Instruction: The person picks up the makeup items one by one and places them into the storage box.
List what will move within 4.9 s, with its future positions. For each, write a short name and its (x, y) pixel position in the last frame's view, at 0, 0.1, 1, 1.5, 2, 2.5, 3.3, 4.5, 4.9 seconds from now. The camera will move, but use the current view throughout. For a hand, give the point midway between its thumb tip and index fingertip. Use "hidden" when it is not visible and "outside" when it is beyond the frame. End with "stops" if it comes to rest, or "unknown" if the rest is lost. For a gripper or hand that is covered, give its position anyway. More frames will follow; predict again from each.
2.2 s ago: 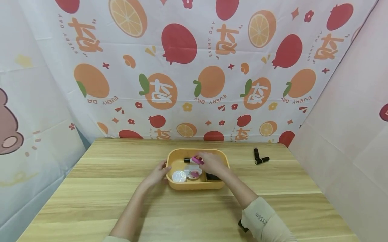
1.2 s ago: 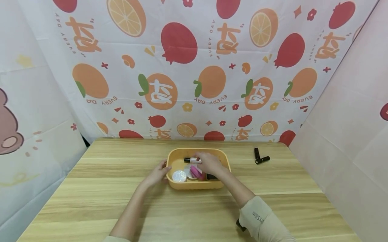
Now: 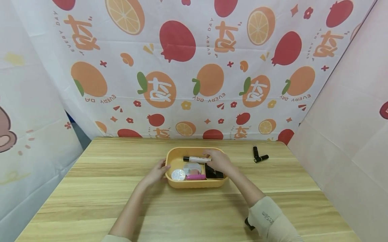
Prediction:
right hand: (195, 159) (196, 159) (206, 154) (212, 157) (213, 156) (213, 153) (218, 154) (225, 155) (228, 154)

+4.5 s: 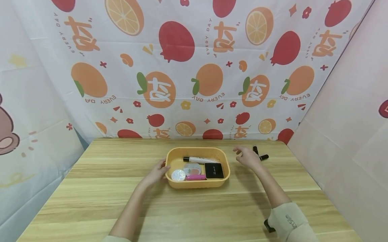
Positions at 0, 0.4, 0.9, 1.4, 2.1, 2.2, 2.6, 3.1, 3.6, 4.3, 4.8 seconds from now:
right hand: (225, 154) (228, 153) (233, 153) (238, 156) (246, 158) (247, 158) (252, 158) (253, 160) (252, 163) (250, 163) (248, 162)

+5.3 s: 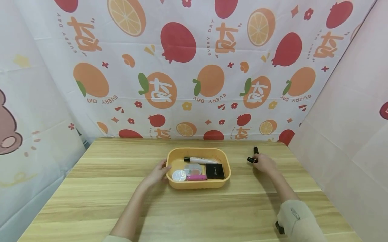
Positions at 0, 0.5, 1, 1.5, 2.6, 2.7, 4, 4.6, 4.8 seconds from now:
black lipstick with gold band: (253, 161) (249, 160) (244, 157) (237, 155) (231, 158) (230, 159) (220, 159) stops
right hand: (244, 162) (239, 161) (234, 158) (228, 157) (220, 160) (219, 160) (210, 160) stops

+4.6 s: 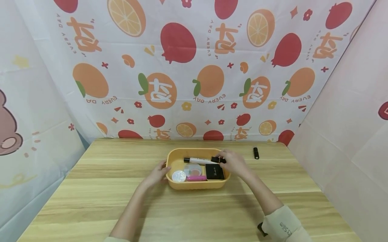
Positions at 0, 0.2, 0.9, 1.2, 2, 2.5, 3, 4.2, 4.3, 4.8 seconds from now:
black lipstick with gold band: (219, 160) (218, 159) (215, 161) (212, 162) (206, 161) (204, 161) (202, 159) (197, 160) stops
right hand: (208, 162) (207, 162) (204, 163) (201, 163) (196, 163) (192, 163) (191, 162) (186, 162) stops

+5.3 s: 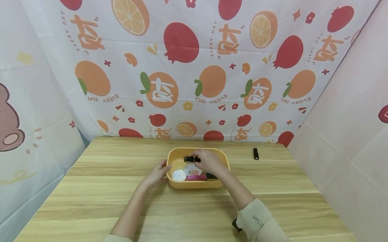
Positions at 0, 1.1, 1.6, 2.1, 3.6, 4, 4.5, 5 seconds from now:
black lipstick with gold band: (194, 159) (193, 158) (190, 159) (188, 159) (180, 167) stops
right hand: (182, 161) (182, 160) (179, 161) (177, 161) (171, 161) (172, 161) (178, 160) (187, 158)

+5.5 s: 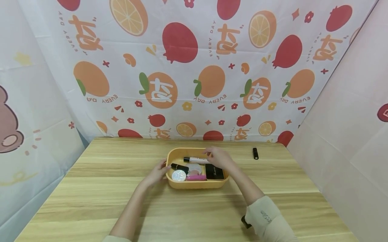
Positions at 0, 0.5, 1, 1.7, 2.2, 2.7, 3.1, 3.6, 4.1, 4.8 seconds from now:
right hand: (195, 157) (201, 155) (209, 151) (223, 147) (231, 146) (237, 146) (244, 153) (245, 153) (246, 154) (246, 156)

